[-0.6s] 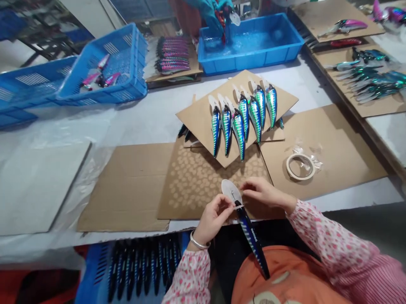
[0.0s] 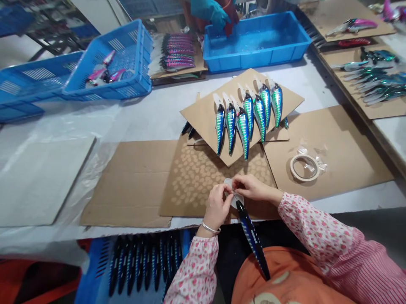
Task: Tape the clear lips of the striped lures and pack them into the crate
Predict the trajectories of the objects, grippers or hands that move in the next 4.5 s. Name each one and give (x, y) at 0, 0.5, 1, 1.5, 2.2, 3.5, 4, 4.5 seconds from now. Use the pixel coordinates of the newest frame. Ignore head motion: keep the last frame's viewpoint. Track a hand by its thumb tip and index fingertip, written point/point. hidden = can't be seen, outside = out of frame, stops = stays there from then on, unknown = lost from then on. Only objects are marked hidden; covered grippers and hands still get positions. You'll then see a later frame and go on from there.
blue-green striped lure: (248, 228) (247, 228) (245, 227) (245, 227) (246, 227) (168, 194) (187, 196) (187, 196)
blue-green striped lure: (220, 125) (220, 125) (220, 125) (220, 125) (220, 125) (224, 149) (254, 207) (259, 209)
roll of white tape: (304, 168) (304, 168) (304, 168) (304, 168) (304, 168) (304, 168) (304, 168) (284, 177)
left hand: (231, 194)/(231, 193) (230, 192)/(229, 186) (229, 193)/(228, 193) (227, 194)/(224, 185) (227, 194)/(225, 186) (199, 195)/(187, 184) (256, 203)/(247, 187) (267, 202)/(258, 184)
right hand: (236, 190)/(234, 191) (234, 192)/(233, 190) (234, 188)/(232, 189) (234, 192)/(233, 194) (233, 191)/(233, 193) (230, 182)/(230, 181) (277, 222)/(275, 222) (283, 194)/(283, 192)

